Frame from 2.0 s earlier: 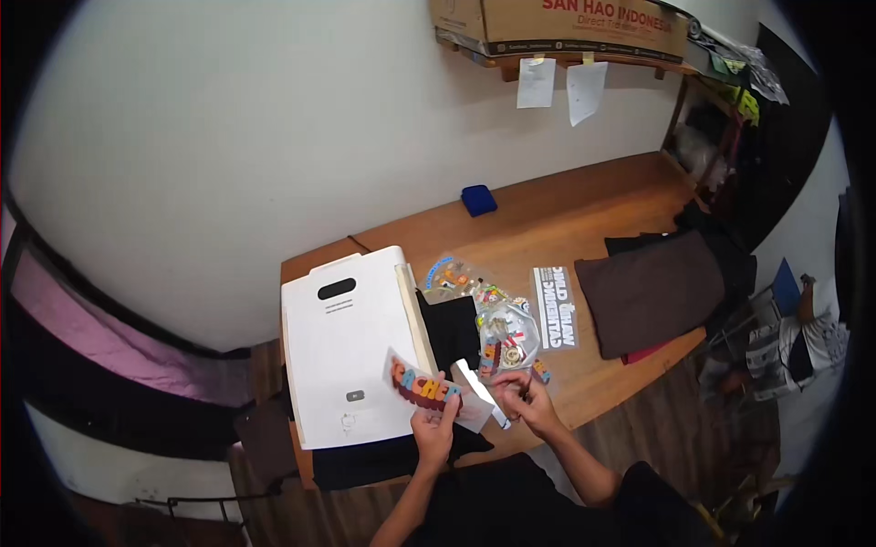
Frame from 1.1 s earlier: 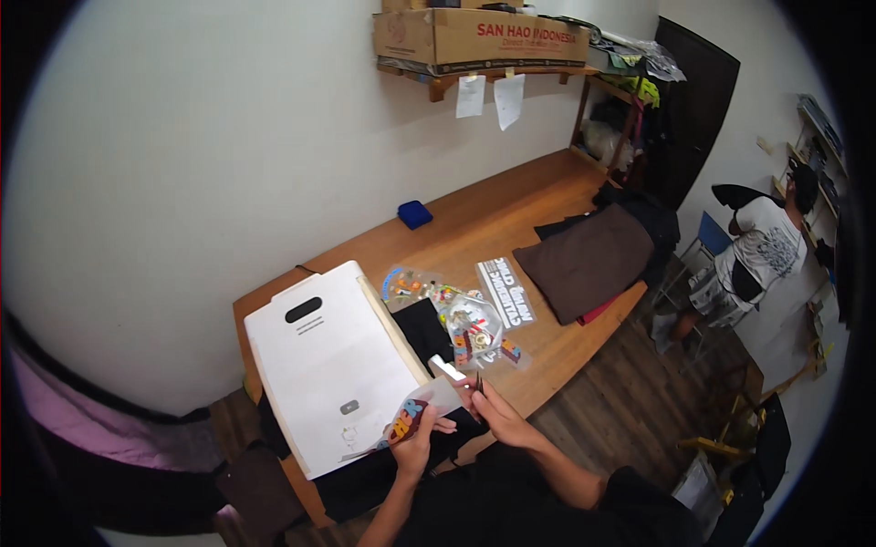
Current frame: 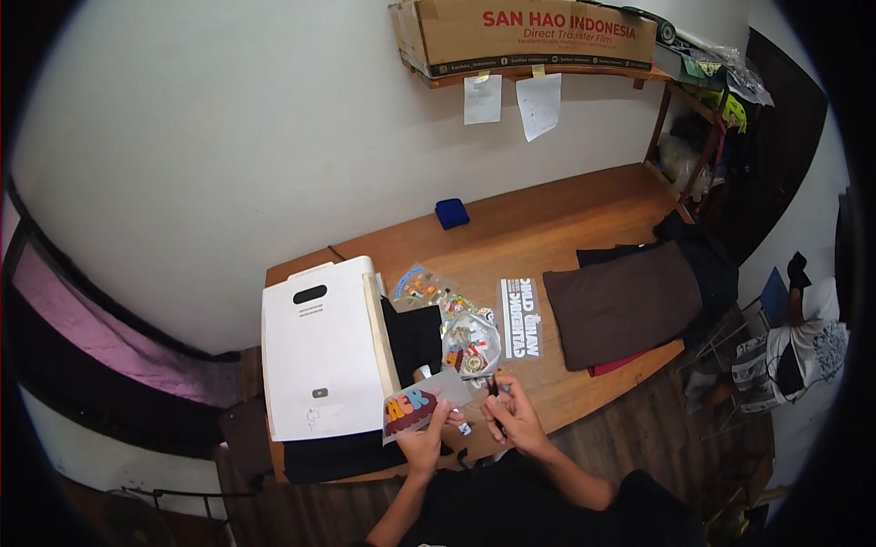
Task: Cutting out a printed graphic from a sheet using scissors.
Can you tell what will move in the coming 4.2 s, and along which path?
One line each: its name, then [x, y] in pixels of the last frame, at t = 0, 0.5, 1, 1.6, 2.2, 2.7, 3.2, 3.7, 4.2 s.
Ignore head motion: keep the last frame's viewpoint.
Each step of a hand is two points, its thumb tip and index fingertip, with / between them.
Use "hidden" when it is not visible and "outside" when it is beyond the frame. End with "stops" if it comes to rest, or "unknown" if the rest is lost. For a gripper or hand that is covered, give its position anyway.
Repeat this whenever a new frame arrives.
transfer film sheet with colorful lettering: [424, 405] [407, 409] [370, 409] stops
small dark scissors: [493, 390] [470, 401] [432, 411] stops
left hand: [437, 405]/[431, 390] [424, 409]/[416, 396] [386, 406]/[380, 393] [377, 407]/[375, 392] [381, 412]/[380, 394] [381, 409]/[380, 395] stops
right hand: [486, 401]/[485, 387] [471, 414]/[462, 413] [425, 425]/[422, 413] [412, 427]/[412, 416] [417, 429]/[413, 422] [420, 431]/[421, 418] [417, 427]/[417, 415] stops

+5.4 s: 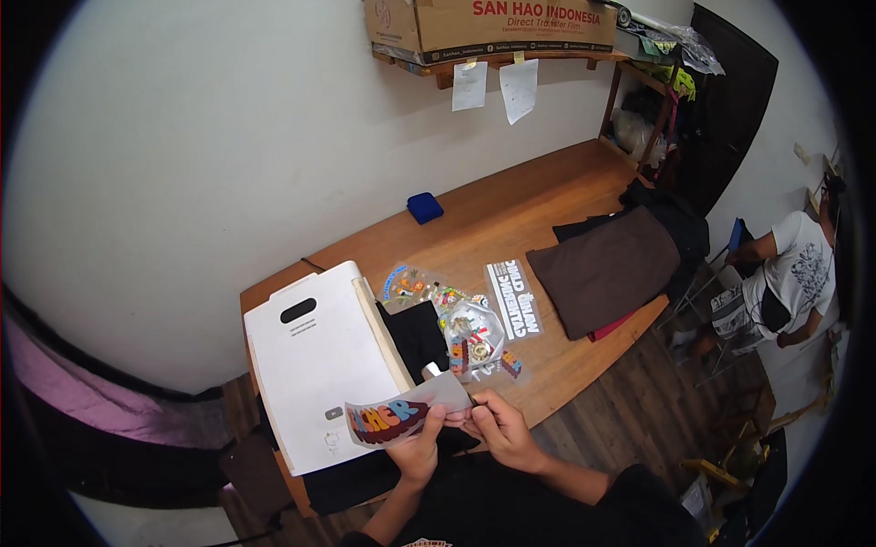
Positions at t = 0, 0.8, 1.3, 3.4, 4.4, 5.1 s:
right hand: [469, 411]/[461, 406] [475, 412]/[471, 393] [482, 400]/[475, 374] unknown

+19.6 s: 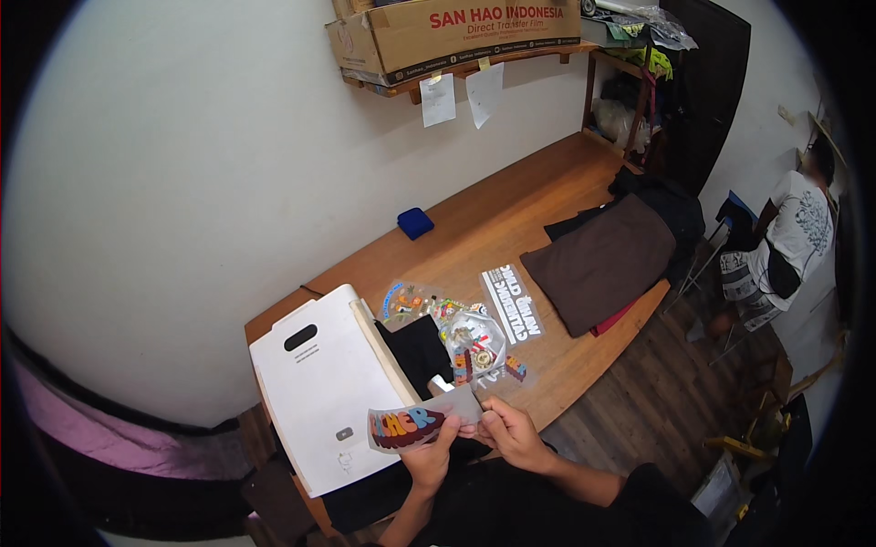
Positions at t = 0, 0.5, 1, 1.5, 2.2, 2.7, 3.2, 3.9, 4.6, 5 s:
right hand: [479, 412]/[478, 422] [477, 411]/[473, 418] [480, 408]/[476, 416] [482, 406]/[477, 415] [478, 407]/[478, 419] [480, 407]/[477, 420] [496, 401]/[486, 412] [475, 419]/[468, 401] stops

